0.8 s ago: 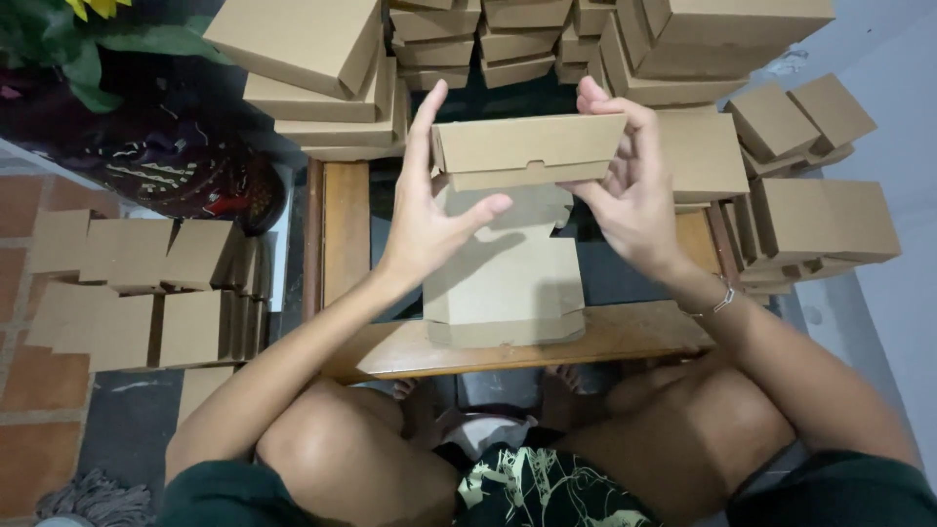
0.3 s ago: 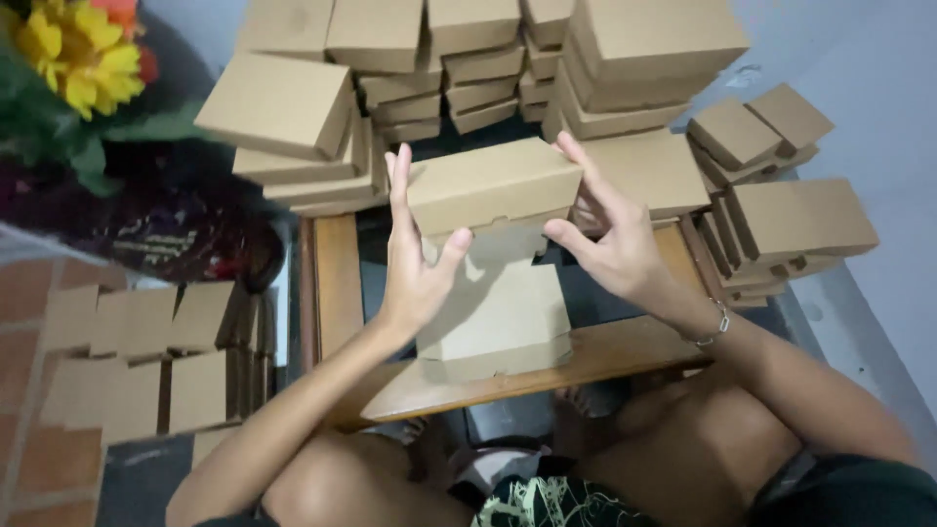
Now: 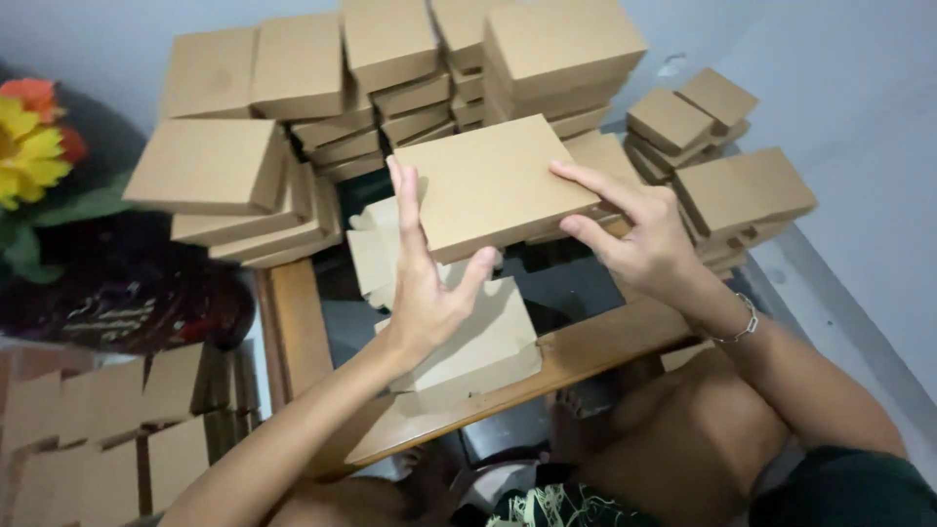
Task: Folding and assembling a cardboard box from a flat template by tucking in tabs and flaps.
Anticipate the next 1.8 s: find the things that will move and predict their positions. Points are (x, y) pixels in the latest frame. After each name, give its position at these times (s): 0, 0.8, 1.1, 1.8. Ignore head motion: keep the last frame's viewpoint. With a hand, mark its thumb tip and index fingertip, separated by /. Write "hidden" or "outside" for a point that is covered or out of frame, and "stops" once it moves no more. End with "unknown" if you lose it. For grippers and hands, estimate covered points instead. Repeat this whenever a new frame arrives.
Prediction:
folded brown cardboard box: (490, 186) (585, 153) (582, 148) (569, 136)
left hand: (491, 247)/(404, 162) (551, 184)/(500, 140) (532, 166)/(502, 142) (468, 174)/(460, 138)
right hand: (560, 224)/(558, 168) (670, 134)/(646, 117) (657, 130)/(619, 141) (694, 108)/(729, 72)

